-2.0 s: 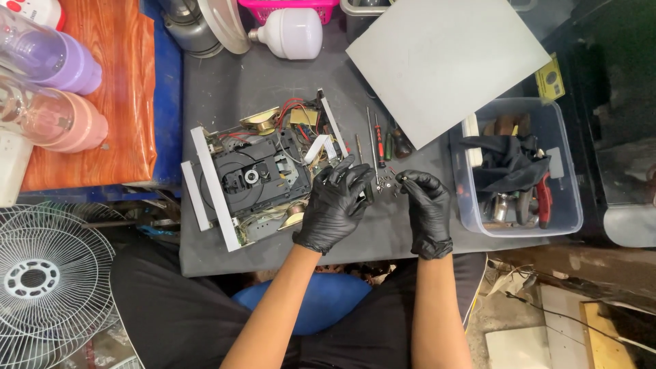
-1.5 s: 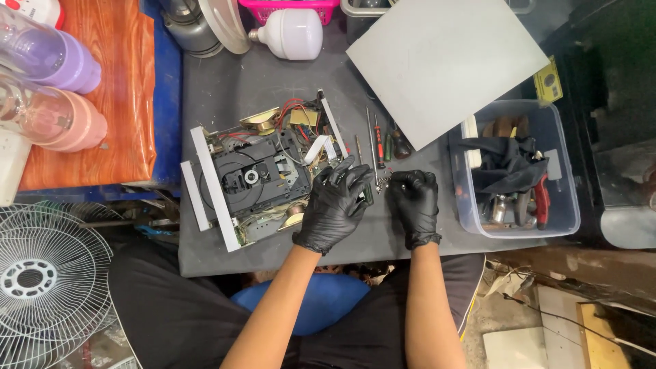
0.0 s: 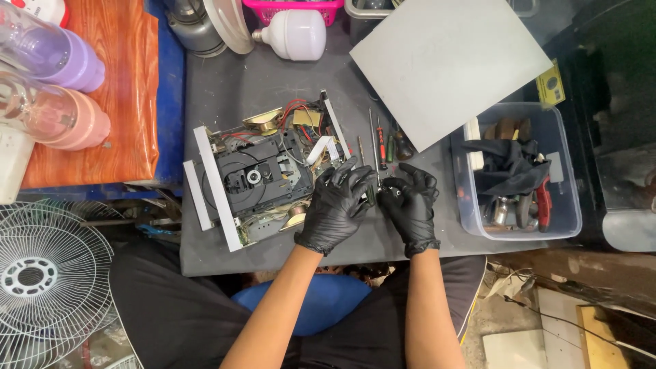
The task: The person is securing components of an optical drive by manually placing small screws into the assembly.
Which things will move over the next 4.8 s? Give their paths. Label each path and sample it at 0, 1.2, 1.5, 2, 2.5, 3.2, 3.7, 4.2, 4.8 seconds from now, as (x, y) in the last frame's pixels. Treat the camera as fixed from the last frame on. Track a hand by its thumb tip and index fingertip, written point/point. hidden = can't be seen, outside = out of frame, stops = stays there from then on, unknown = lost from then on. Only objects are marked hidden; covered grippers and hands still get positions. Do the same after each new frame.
small metal screw: hidden hidden hidden (387, 185) (376, 188) (356, 197) (309, 199) hidden hidden
left hand: (367, 208)/(376, 177) (366, 207)/(377, 176) (366, 207)/(376, 175) (366, 208)/(376, 177) (369, 195)/(371, 184) (352, 198)/(352, 194) (303, 201)/(303, 199) (208, 200)/(197, 186) (190, 200)/(166, 171)
right hand: (383, 193)/(384, 186) (384, 192)/(385, 189) (387, 188)/(387, 185) (392, 189)/(390, 184) (377, 194)/(382, 190) (355, 201)/(361, 193) (303, 202)/(308, 200) (225, 187)/(230, 181) (218, 186)/(224, 185)

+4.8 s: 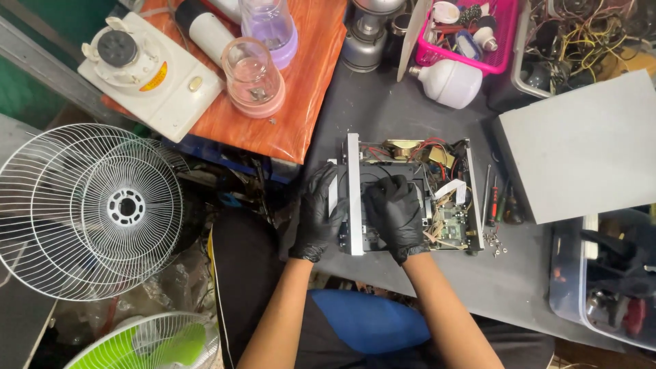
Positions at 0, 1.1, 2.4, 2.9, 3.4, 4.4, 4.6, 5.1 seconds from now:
left hand: (347, 200)/(339, 168) (345, 199)/(337, 170) (345, 197)/(336, 169) (345, 198)/(336, 170) (355, 198)/(350, 173) (462, 253)/(474, 223) (462, 252)/(481, 225) (463, 219)/(463, 190)
right hand: (366, 194)/(371, 196) (369, 198)/(370, 196) (372, 205)/(366, 198) (370, 204)/(366, 191) (443, 199)/(443, 184) (478, 232)/(481, 228) (478, 230)/(485, 228) (483, 232)/(490, 221)

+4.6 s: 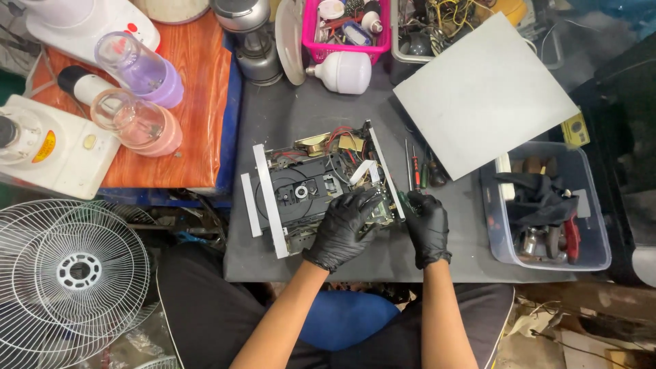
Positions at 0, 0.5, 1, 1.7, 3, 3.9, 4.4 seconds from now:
green-handled screwdriver: (404, 199) (371, 196) (320, 205) (305, 186) (283, 193) (334, 191) (340, 198)
left hand: (376, 227)/(383, 198) (348, 198)/(341, 171) (281, 198)/(281, 195) (295, 214)/(255, 177) (295, 218)/(259, 180) (276, 201)/(275, 201) (270, 182)/(267, 180)
right hand: (400, 202)/(407, 198) (369, 204)/(374, 192) (330, 206)/(334, 191) (300, 188)/(309, 179) (272, 201)/(276, 189) (338, 184)/(347, 182) (343, 192)/(354, 188)

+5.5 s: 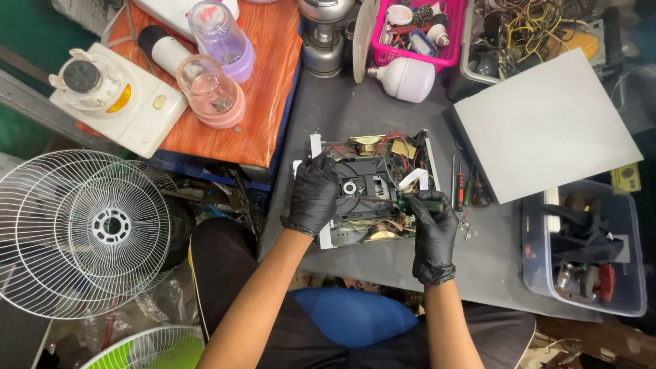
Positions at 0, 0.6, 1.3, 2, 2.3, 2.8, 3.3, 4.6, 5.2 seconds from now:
green-handled screwdriver: (400, 203) (400, 204) (401, 205) (384, 199) (382, 199) (389, 200) (391, 201) (478, 209) (450, 212)
left hand: (331, 182)/(334, 170) (326, 182)/(330, 175) (339, 181)/(337, 158) (339, 179)/(339, 165) (337, 177)/(339, 165) (334, 178)/(334, 167) (340, 182)/(336, 174) (411, 204)/(408, 189) (441, 216)/(437, 211)
right hand: (408, 197)/(417, 195) (408, 199)/(418, 197) (411, 200)/(420, 198) (388, 194)/(397, 191) (388, 194)/(397, 191) (398, 195)/(404, 193) (399, 195)/(405, 193) (485, 219)/(492, 215) (448, 232)/(444, 218)

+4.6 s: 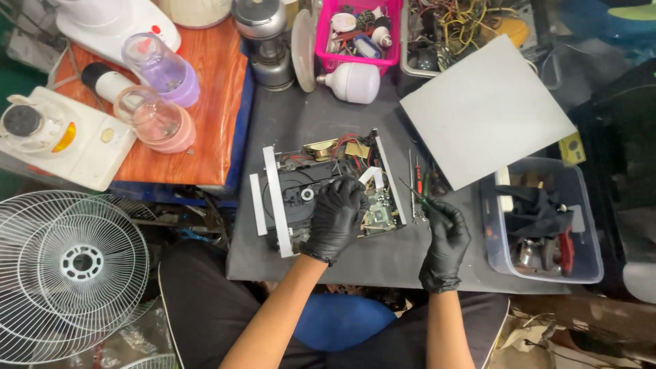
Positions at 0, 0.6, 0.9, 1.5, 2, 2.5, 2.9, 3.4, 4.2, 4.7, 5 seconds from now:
green-handled screwdriver: (422, 199) (407, 205) stops
left hand: (363, 201)/(356, 188) (396, 210)/(391, 205) (407, 211)/(403, 206) (428, 218)/(425, 211) (427, 245)/(425, 222) (427, 243)/(430, 222) (381, 204)/(380, 182) (289, 197)/(248, 180) (288, 205)/(255, 181) (282, 194)/(249, 175) (282, 193)/(250, 173)
right hand: (428, 207)/(435, 203) (408, 224)/(402, 211) (427, 219)/(429, 207) (434, 219)/(439, 217) (437, 225)/(442, 221) (445, 221)/(447, 215) (402, 217)/(399, 209) (305, 222)/(302, 198) (310, 208)/(320, 182) (290, 228)/(278, 194) (291, 224)/(276, 188)

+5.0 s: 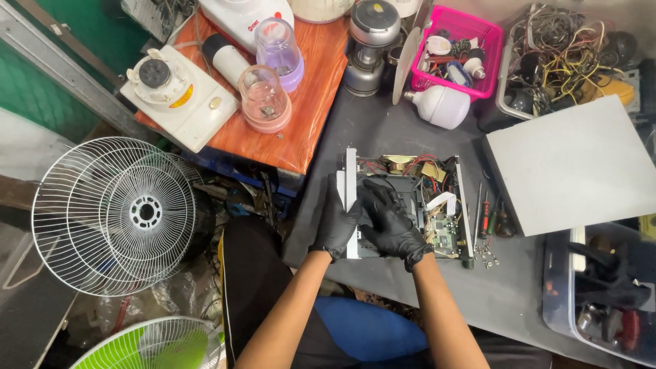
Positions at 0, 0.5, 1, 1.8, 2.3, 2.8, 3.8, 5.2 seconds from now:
open DVD player chassis: (406, 206) (406, 205) (406, 204) (405, 206) (405, 207) (402, 203) (397, 192) (402, 184)
left hand: (363, 195)/(334, 168) (338, 191)/(330, 170) (342, 191)/(328, 170) (365, 191)/(339, 168) (365, 195)/(342, 171) (356, 196)/(349, 166) (450, 261)/(458, 227) (402, 265)/(422, 236)
right hand: (360, 227)/(355, 189) (370, 239)/(358, 182) (362, 233)/(359, 180) (408, 187)/(418, 168) (433, 203)/(446, 185) (457, 223)/(464, 206) (452, 212)/(452, 213) (461, 224)/(457, 211)

